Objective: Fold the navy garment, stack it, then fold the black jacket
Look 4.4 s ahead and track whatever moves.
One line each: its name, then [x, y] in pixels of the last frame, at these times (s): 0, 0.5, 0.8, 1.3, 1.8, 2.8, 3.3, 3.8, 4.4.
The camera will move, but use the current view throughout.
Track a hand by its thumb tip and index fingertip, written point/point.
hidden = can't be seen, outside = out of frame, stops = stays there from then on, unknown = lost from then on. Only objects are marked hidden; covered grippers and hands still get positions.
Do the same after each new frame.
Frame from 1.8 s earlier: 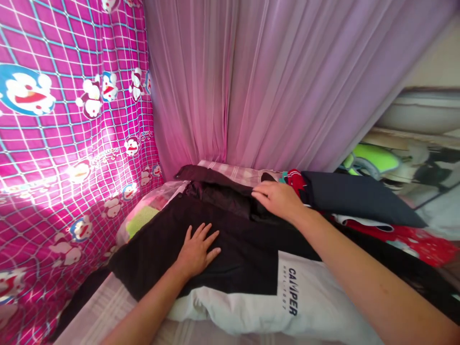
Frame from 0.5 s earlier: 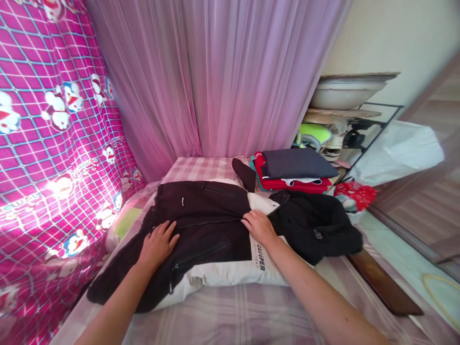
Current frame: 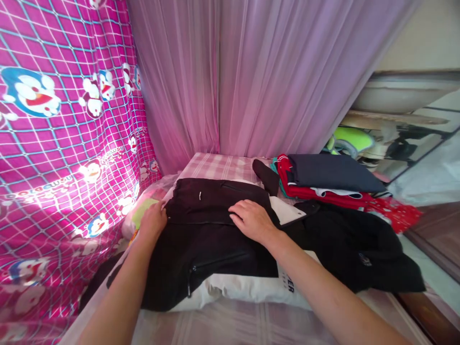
black and white hooded jacket: [241, 240] [240, 238] [245, 234] [247, 236] [246, 237] [241, 232] stops
left hand: [165, 208]/[166, 202] [179, 202]/[179, 201] [196, 200]/[198, 199] [187, 204]/[192, 202] [180, 211]/[181, 211] [186, 197]/[186, 198] [177, 195]/[176, 195] stops
right hand: [231, 215]/[228, 214] [194, 207]/[187, 194] [199, 213]/[193, 193] [217, 194]/[216, 186] [212, 196]/[212, 192] [213, 184]/[210, 183] [220, 154]/[217, 152] [209, 185]/[201, 181] [201, 203]/[201, 208]

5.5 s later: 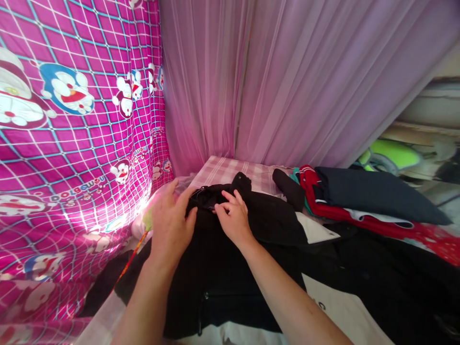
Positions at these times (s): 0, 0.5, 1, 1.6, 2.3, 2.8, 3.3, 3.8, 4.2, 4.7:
left hand: [196, 207]/[198, 191] [210, 210]/[213, 210] [201, 204]/[203, 200] [185, 196]/[184, 192] [189, 200]/[186, 194] [191, 202]/[191, 199] [195, 204]/[197, 201] [200, 206]/[202, 204] [200, 206]/[199, 206] [202, 209]/[201, 209]
right hand: [216, 206]/[212, 214] [218, 208]/[213, 210] [213, 218]/[213, 218] [214, 222]/[213, 225] [216, 224]/[215, 228] [239, 185]/[238, 181] [222, 202]/[216, 204] [213, 204]/[213, 205] [211, 206]/[209, 207] [212, 209]/[210, 211]

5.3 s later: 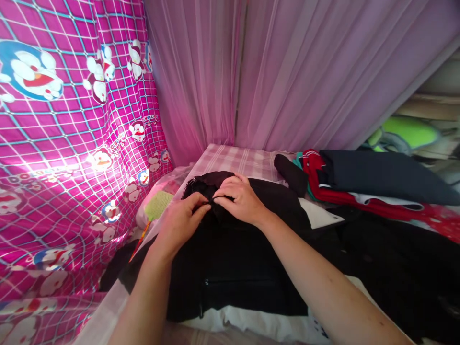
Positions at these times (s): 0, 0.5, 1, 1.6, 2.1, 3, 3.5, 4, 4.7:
black and white hooded jacket: [270, 247] [269, 245] [268, 246] [266, 247] [264, 245] [260, 239] [257, 233] [271, 240] [274, 242]
left hand: [209, 206]/[208, 206] [208, 200]/[207, 199] [209, 204]/[209, 204] [192, 195]/[192, 193] [192, 197]/[195, 193] [175, 175]/[173, 172] [163, 175]/[158, 175] unknown
right hand: [213, 199]/[212, 201] [213, 192]/[212, 194] [207, 184]/[205, 187] [197, 207]/[202, 200] [199, 207]/[202, 211] [210, 198]/[208, 202] [276, 217]/[274, 218] [348, 240]/[344, 243] [371, 254]/[361, 249]

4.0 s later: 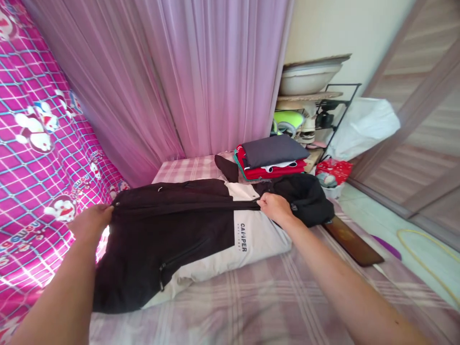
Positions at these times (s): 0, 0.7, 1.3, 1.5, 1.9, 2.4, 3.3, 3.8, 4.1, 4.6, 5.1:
black and white hooded jacket: [212, 220] [216, 221] [216, 226] [216, 225] [216, 225] [215, 223] [216, 204] [215, 207] stops
right hand: [259, 200]/[260, 204] [272, 203]/[271, 203] [255, 189]/[253, 181] [252, 200]/[249, 197] [251, 206]/[256, 214] [233, 191]/[237, 195] [254, 180]/[248, 179] [248, 192]/[248, 189] [255, 191]/[258, 193] [251, 190]/[248, 185] [247, 194]/[245, 190]

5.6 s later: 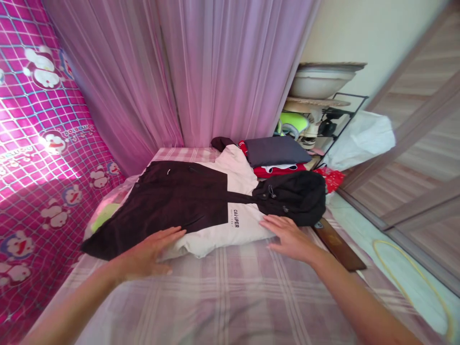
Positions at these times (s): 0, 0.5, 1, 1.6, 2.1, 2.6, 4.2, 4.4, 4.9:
black and white hooded jacket: [214, 203] [210, 190] [211, 187] [208, 187] [209, 187] [208, 191] [208, 205] [211, 202] [211, 208]
left hand: [171, 267]/[184, 232] [192, 228]/[209, 207] [195, 188]/[200, 183] [190, 188]/[195, 181] unknown
right hand: [269, 240]/[259, 225] [246, 182]/[247, 181] [238, 198]/[235, 197] [217, 200]/[215, 201] [225, 194]/[219, 194] unknown

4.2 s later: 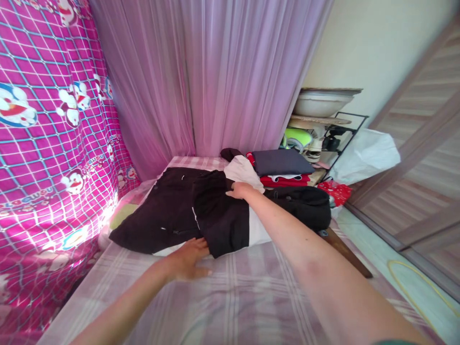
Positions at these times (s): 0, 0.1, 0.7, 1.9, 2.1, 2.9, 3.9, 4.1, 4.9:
left hand: [215, 273]/[220, 252] [207, 255]/[209, 253] [214, 231]/[215, 218] [209, 207]/[205, 201] [208, 208]/[205, 201] [208, 208]/[206, 202] [244, 188]/[238, 181] [242, 204]/[229, 181] [260, 189]/[265, 188]
right hand: [226, 192]/[232, 190] [233, 198]/[236, 195] [274, 243]/[272, 245] unknown

